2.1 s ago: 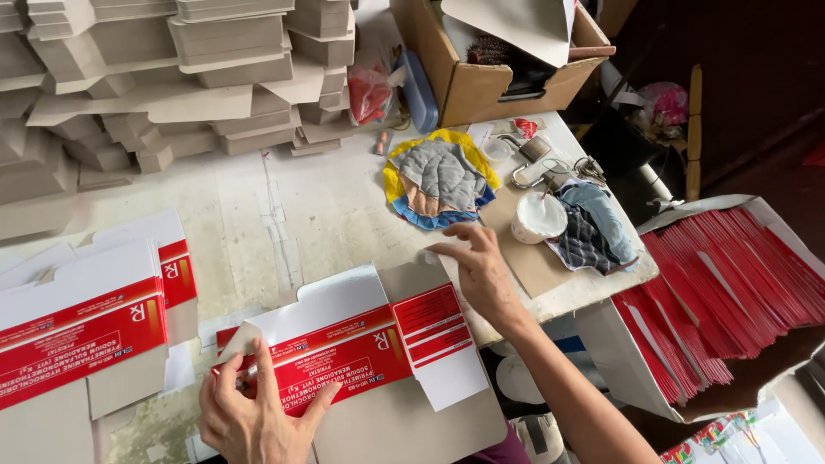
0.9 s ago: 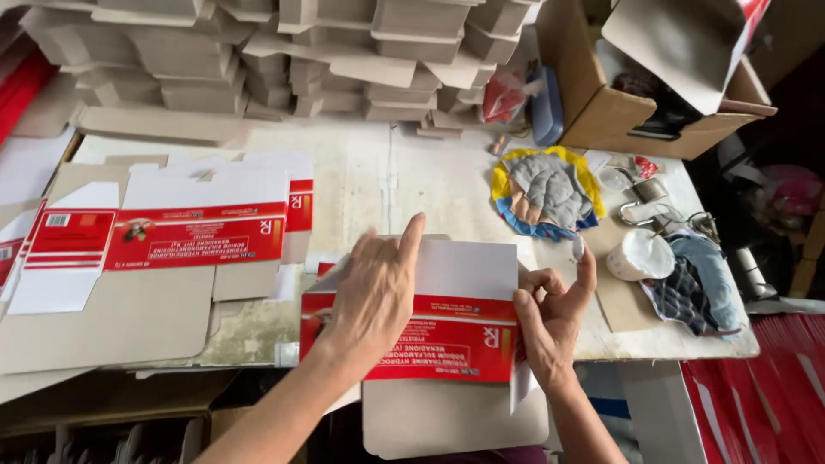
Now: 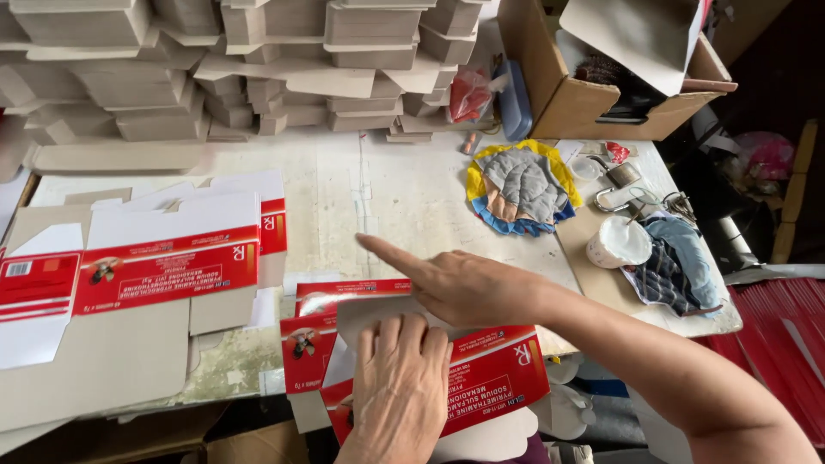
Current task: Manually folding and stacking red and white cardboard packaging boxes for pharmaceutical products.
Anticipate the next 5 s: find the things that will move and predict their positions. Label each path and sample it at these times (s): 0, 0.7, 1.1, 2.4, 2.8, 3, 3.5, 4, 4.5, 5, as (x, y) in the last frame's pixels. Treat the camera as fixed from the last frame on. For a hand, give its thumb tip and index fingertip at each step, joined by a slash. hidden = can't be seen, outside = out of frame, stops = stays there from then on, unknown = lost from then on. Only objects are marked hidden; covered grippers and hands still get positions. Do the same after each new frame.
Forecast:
red and white carton blank: (445, 378) (405, 343) (400, 333) (304, 336) stops
red and white carton blank: (129, 284) (129, 284) (129, 284) (469, 308) (407, 337) (388, 347) (397, 334) (405, 329) (400, 335) (420, 333)
left hand: (450, 341)/(436, 338) (361, 303)/(364, 276) (373, 303)/(376, 271) (342, 284)/(339, 257) (282, 304)/(306, 274) (241, 306)/(303, 291) (320, 322)/(251, 279) (375, 343)/(323, 284) (385, 354)/(330, 291) (392, 353)/(338, 288)
right hand: (421, 311)/(379, 237) (452, 275)/(438, 233) (266, 273)/(260, 196) (580, 267)/(603, 181) (497, 257)/(512, 209) (458, 281)/(497, 213) (448, 293)/(486, 223) (460, 294)/(504, 228) (614, 259)/(594, 231) (548, 268)/(527, 250)

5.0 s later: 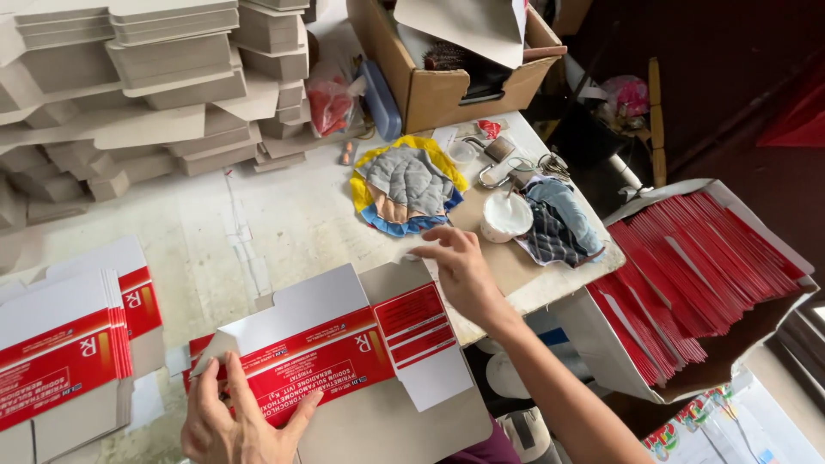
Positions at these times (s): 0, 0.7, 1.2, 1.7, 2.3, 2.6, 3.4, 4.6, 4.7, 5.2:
red and white carton blank: (342, 367) (316, 381) (310, 393) (316, 432) (357, 427) (362, 414) (324, 369) (428, 364) (428, 364) hidden
red and white carton blank: (52, 384) (52, 384) (52, 384) (52, 384) (52, 384) (52, 384) (52, 384) (322, 359) (330, 363) (391, 332)
left hand: (313, 400)/(228, 356) (317, 396)/(235, 385) (322, 406)/(242, 383) (268, 326)/(283, 300) (357, 381)/(341, 387) (351, 368)/(338, 368) (275, 344)/(260, 300) (245, 346)/(226, 310) (234, 347)/(214, 310) (213, 360)/(195, 316)
right hand: (443, 265)/(418, 254) (322, 328)/(273, 327) (338, 324)/(306, 303) (386, 333)/(388, 274) (325, 341)/(241, 284) (369, 331)/(325, 252) (310, 296)/(247, 247) (363, 273)/(387, 187) (379, 267)/(402, 187) (462, 232)/(464, 148)

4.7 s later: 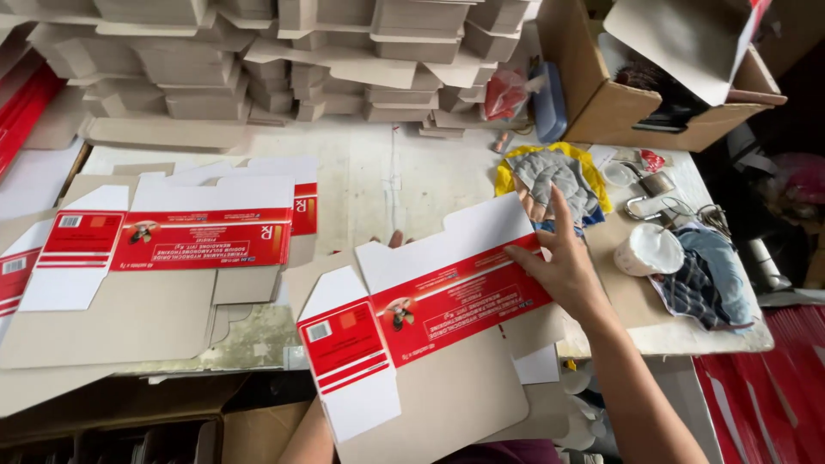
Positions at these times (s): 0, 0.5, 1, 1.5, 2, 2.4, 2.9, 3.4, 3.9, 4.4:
red and white carton blank: (419, 322) (503, 317) (481, 330) (413, 323) (423, 318) (431, 314) (425, 325) (434, 321) stops
left hand: (365, 271)/(362, 234) (348, 275)/(352, 232) (336, 284)/(353, 270) (265, 268)/(333, 273) (351, 287)/(285, 219) (412, 330)/(342, 265) (409, 343)/(360, 276) (410, 343)/(358, 272) (414, 347)/(357, 287) (416, 347)/(359, 300)
right hand: (511, 251)/(562, 185) (636, 243)/(666, 164) (601, 254)/(614, 188) (492, 278)/(535, 220) (487, 275)/(525, 220) (490, 276)/(546, 206) (664, 274)/(644, 252) (571, 267)/(546, 253) (539, 261)/(530, 244) (395, 307)/(362, 268)

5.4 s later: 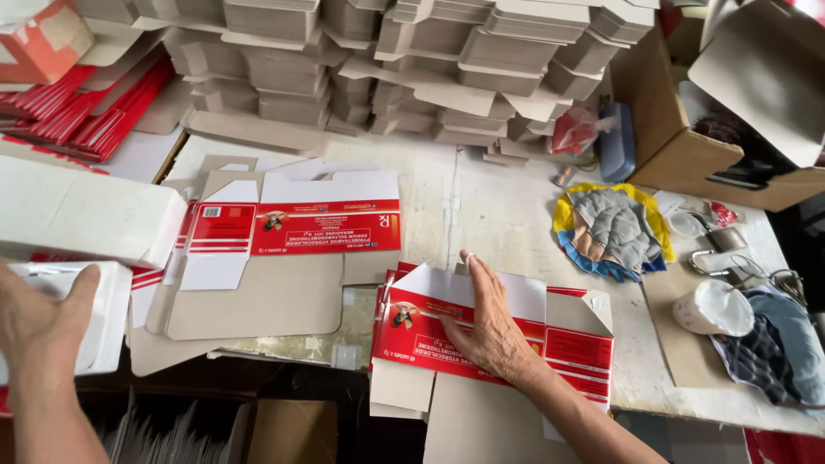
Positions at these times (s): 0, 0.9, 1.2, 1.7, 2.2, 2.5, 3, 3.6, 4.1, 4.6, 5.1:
red and white carton blank: (483, 342) (501, 318) (476, 269) (477, 220) (487, 125) (487, 81) (70, 57) stops
white block with black marks: (77, 316) (22, 306) (22, 306) (22, 306) (22, 306) (22, 306) (22, 306) (49, 340) (58, 350) (5, 347) outside
plain white block: (84, 213) (84, 213) (84, 213) (84, 213) (84, 213) (84, 213) (84, 213) (28, 205) (184, 181) (79, 173) (79, 173)
bundle of folded red cartons: hidden (1, 390) (1, 390) hidden hidden hidden hidden (117, 265) (120, 246) (127, 241) (134, 230)
left hand: (97, 279)/(12, 268) (398, 297)/(380, 278) (372, 247)/(350, 233) (446, 291)/(450, 261) (458, 232)/(451, 166) (450, 208)/(438, 143) (173, 278)/(65, 260) outside (5, 384)/outside (8, 418)/outside outside
right hand: (444, 321)/(470, 257) (447, 284)/(462, 226) (451, 235)/(459, 190) (473, 235)/(470, 191) (538, 185)/(608, 141) (558, 176)/(631, 117) (375, 182)/(391, 79) (41, 236)/(2, 113) (178, 252)/(158, 145) (58, 405)/outside outside

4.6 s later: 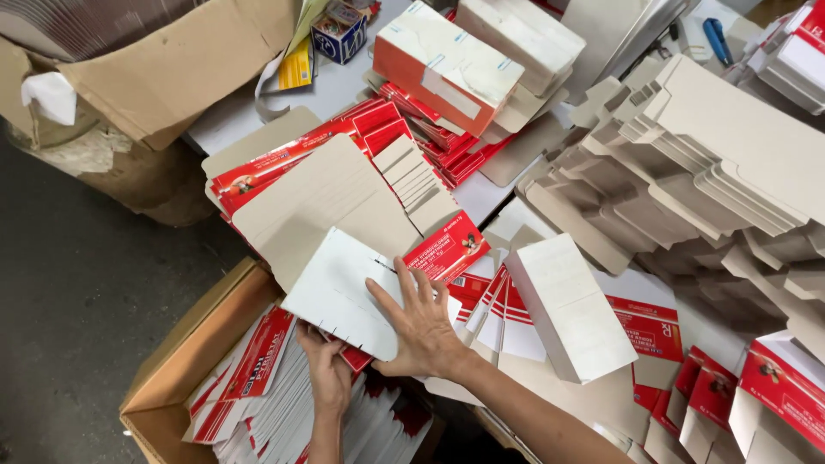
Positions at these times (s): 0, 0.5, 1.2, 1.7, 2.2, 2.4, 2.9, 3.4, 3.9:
white block with black marks: (361, 296) (359, 294) (595, 312) stops
bundle of folded red cartons: (438, 258) (440, 247) (374, 260) (352, 248) (336, 219) (330, 208) (315, 194) (326, 190) (319, 181)
left hand: (339, 342)/(309, 309) (319, 320)/(312, 305) (299, 311)/(294, 303) (279, 296)/(266, 291) (327, 282)/(329, 223) (311, 278)/(314, 210) (306, 264)/(299, 190) (299, 259)/(298, 185) (290, 257)/(293, 185)
right hand: (381, 367)/(372, 282) (387, 343)/(402, 236) (479, 321)/(549, 264) (438, 195)/(482, 211) (421, 174)/(474, 186) (370, 260)/(419, 204) (354, 229)/(340, 172) (409, 209)/(456, 165) (406, 178)/(436, 125)

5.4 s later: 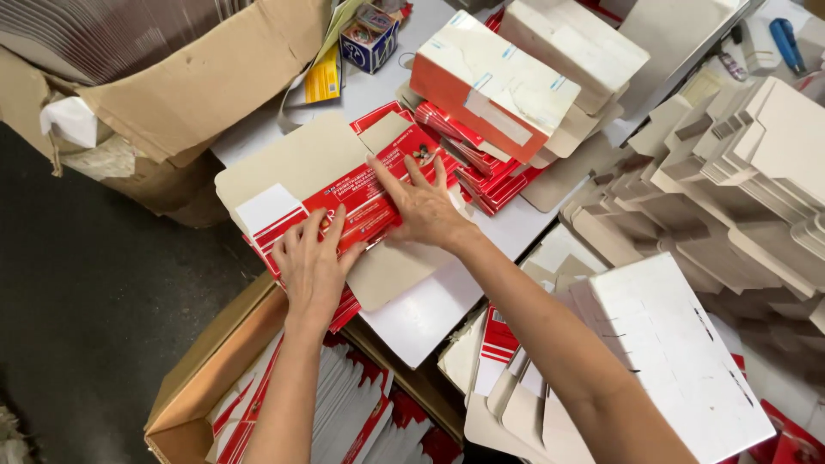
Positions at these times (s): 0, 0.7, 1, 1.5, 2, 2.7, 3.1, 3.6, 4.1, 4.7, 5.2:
white block with black marks: (670, 361) (661, 346) (674, 352) (436, 206) (391, 175) (391, 175) (391, 175) (391, 175) (391, 175) hidden hidden
plain white block: hidden hidden hidden (639, 304) (639, 304) (645, 346) (299, 240) (291, 215) (291, 215) hidden hidden
bundle of folded red cartons: (346, 206) (358, 197) (359, 196) (325, 213) (334, 236) (338, 244) (306, 298) (298, 298) (368, 271) hidden hidden
left hand: (363, 246)/(340, 208) (360, 232)/(345, 206) (362, 235)/(347, 208) (352, 236)/(343, 215) (341, 246)/(340, 221) (291, 254)/(285, 228) (280, 260)/(237, 235) (250, 250)/(216, 238) (551, 323)/(564, 306) (817, 403)/(774, 372) (745, 450)/(714, 384)
right hand: (386, 236)/(371, 153) (605, 335)/(684, 253) (622, 346)/(687, 262) (408, 231)/(428, 100) (390, 205)/(426, 113) (620, 362)/(689, 266) (300, 287)/(301, 151) (331, 308)/(327, 225) outside outside outside

